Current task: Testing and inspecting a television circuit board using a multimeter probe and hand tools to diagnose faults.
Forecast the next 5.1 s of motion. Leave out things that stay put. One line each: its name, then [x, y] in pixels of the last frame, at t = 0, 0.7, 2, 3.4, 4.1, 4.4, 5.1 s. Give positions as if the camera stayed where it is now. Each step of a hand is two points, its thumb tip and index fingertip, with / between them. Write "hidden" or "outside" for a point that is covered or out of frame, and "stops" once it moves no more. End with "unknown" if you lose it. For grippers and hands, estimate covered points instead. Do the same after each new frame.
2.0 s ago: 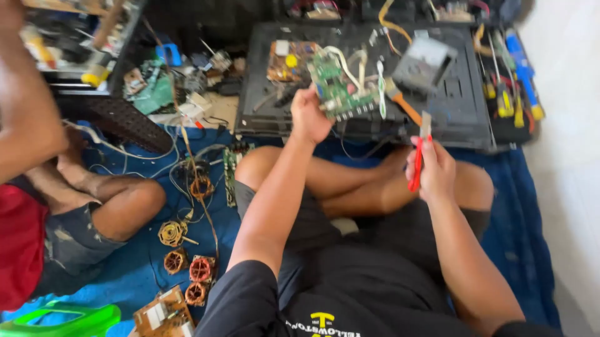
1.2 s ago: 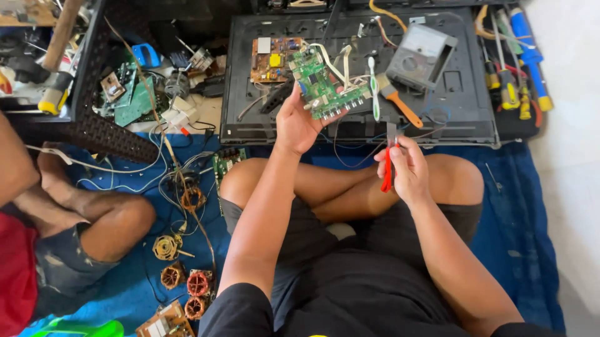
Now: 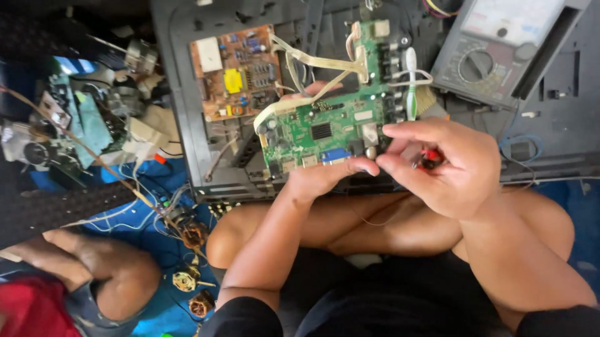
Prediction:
green TV circuit board: [326, 124] [330, 154] [340, 128] [353, 112] [361, 112] [361, 114] [349, 122]
red utility knife: [430, 156] [421, 173] [435, 171] [435, 167] [433, 167] [432, 166] [425, 182]
left hand: [368, 167]/[358, 129] [359, 210]/[311, 143] [372, 160]/[334, 118] [381, 171]/[331, 106] [380, 173]/[328, 102] [381, 174]/[329, 102] [376, 174]/[333, 85]
right hand: [386, 162]/[393, 131] [383, 180]/[385, 143] [405, 167]/[411, 148] [417, 145]/[421, 138] [419, 141]/[425, 134] [418, 143]/[423, 135] [383, 171]/[395, 163]

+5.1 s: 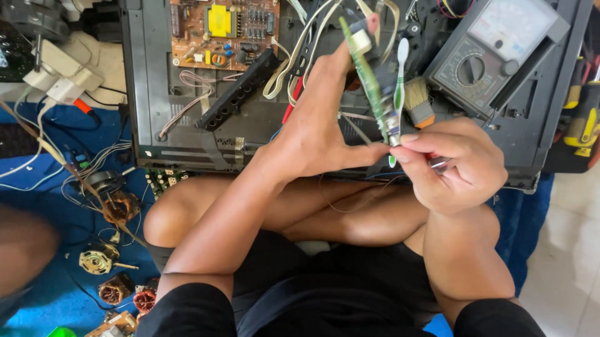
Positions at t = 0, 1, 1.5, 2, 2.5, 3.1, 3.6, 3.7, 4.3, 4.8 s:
green TV circuit board: [371, 82] [302, 220] [275, 146] [357, 223] outside [349, 24] [296, 47] [308, 57] [359, 63] [368, 64]
red utility knife: [439, 163] outside [367, 295] [363, 326] [557, 137] hidden hidden hidden [548, 138] [561, 128]
left hand: [383, 148]/[369, 29] [301, 258]/[298, 171] [320, 197]/[304, 126] [357, 273]/[376, 196] [374, 79]/outside [375, 112]/[374, 56] [304, 70]/[339, 79] [322, 72]/[339, 34] [370, 133]/outside [375, 135]/[390, 1]
right hand: [391, 146]/[412, 138] [519, 328]/[508, 310] [353, 287]/[349, 264] [374, 312]/[357, 301] [521, 112]/[529, 101] [460, 82]/[482, 80] [446, 96]/[454, 103] [432, 104]/[446, 106] [430, 113]/[444, 114] [432, 114]/[448, 122]

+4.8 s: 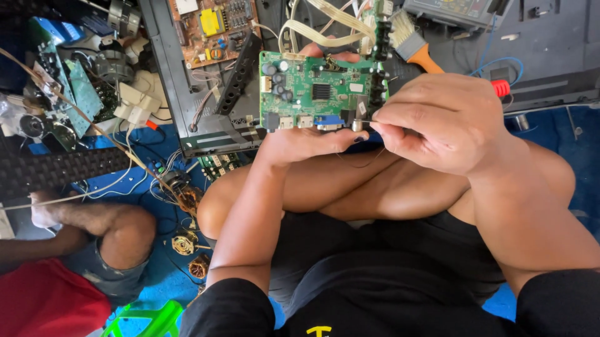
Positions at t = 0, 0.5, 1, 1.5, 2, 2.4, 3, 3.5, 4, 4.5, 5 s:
left hand: [356, 136]/[322, 47] [356, 132]/[324, 46] [350, 138]/[319, 53] [354, 131]/[314, 51] [356, 131]/[321, 50] [357, 129]/[324, 43] stops
right hand: [376, 111]/[382, 115] [380, 106]/[380, 110] [376, 116]/[375, 114] [373, 108]/[372, 110] [381, 101]/[378, 111] [384, 100]/[379, 112] [380, 95]/[374, 107] [380, 103]/[376, 108] [379, 105]/[376, 108] stops

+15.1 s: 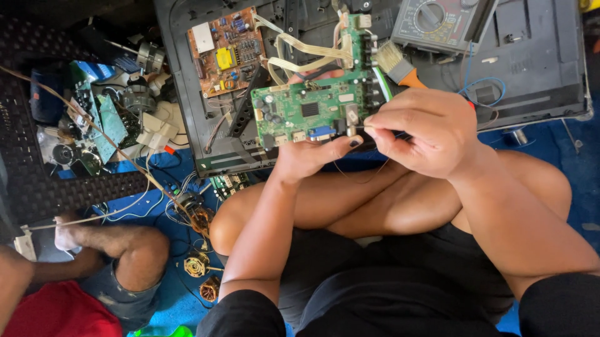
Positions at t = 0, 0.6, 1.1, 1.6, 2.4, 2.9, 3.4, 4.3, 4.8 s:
red utility knife: [458, 109] [458, 112] [405, 122] [412, 123] [417, 117] [415, 125] [469, 116] [471, 110] [472, 110]
left hand: [351, 141]/[312, 72] [351, 139]/[312, 71] [352, 138]/[328, 91] [351, 130]/[332, 94] [329, 122]/[355, 113] [343, 130]/[361, 118] [354, 130]/[359, 114] [336, 121]/[357, 106] [353, 135]/[357, 122]
right hand: [373, 122]/[372, 119] [372, 120]/[370, 117] [374, 113]/[376, 110] [376, 115]/[377, 106] [372, 113]/[379, 108] [372, 113]/[378, 112] [377, 109]/[382, 114] [375, 111]/[385, 120] [379, 110]/[387, 118]

